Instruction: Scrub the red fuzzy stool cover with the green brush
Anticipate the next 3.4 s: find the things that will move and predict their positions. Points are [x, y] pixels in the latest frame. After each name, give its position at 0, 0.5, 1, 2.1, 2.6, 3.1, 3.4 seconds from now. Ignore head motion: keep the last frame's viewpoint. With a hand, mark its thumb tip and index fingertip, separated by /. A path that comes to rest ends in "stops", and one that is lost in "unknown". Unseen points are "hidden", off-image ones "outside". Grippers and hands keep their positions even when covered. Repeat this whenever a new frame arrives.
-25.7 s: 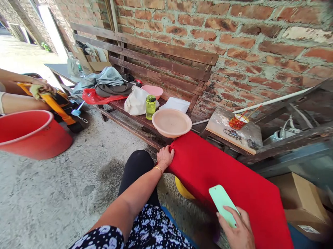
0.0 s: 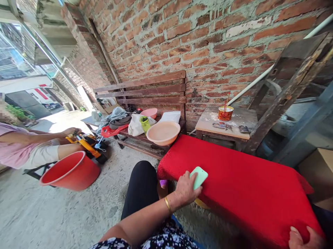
mint green scrub brush: [198, 178] [230, 210] [243, 217] [211, 180] [211, 173] [269, 204] [219, 189]
left hand: [200, 190]/[196, 175] [232, 229]/[227, 202] [246, 240]/[238, 209] [194, 175]/[191, 160] [189, 188]/[190, 165] stops

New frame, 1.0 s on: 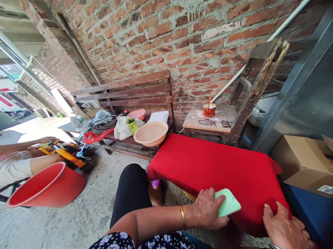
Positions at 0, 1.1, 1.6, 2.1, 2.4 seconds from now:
mint green scrub brush: [226, 203] [198, 174] [199, 167] [247, 188] [206, 182]
left hand: [229, 223]/[222, 197] [183, 171]/[180, 158] [179, 185]/[179, 162] stops

